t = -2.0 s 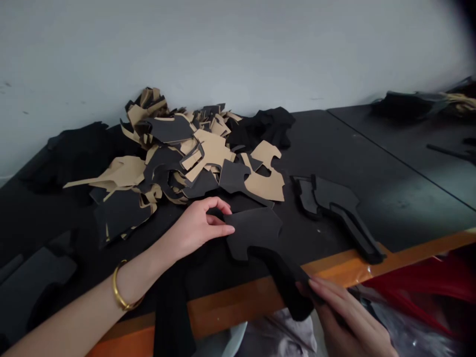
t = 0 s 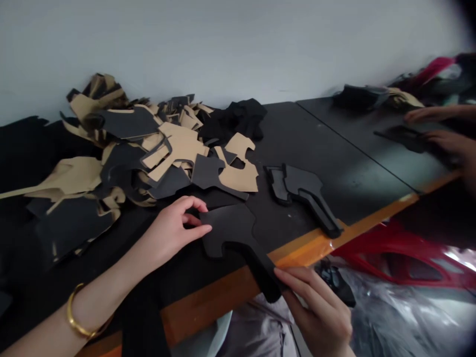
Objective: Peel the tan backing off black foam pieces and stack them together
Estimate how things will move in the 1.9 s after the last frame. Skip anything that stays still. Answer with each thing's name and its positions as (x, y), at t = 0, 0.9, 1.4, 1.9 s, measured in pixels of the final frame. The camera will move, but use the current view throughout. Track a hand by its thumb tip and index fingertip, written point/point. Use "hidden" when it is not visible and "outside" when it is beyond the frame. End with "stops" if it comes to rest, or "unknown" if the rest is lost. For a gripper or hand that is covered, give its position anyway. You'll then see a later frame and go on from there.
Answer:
right hand: (287, 283)/(275, 275) (284, 279)/(272, 273) (284, 277)/(270, 270) (297, 292)/(267, 271)

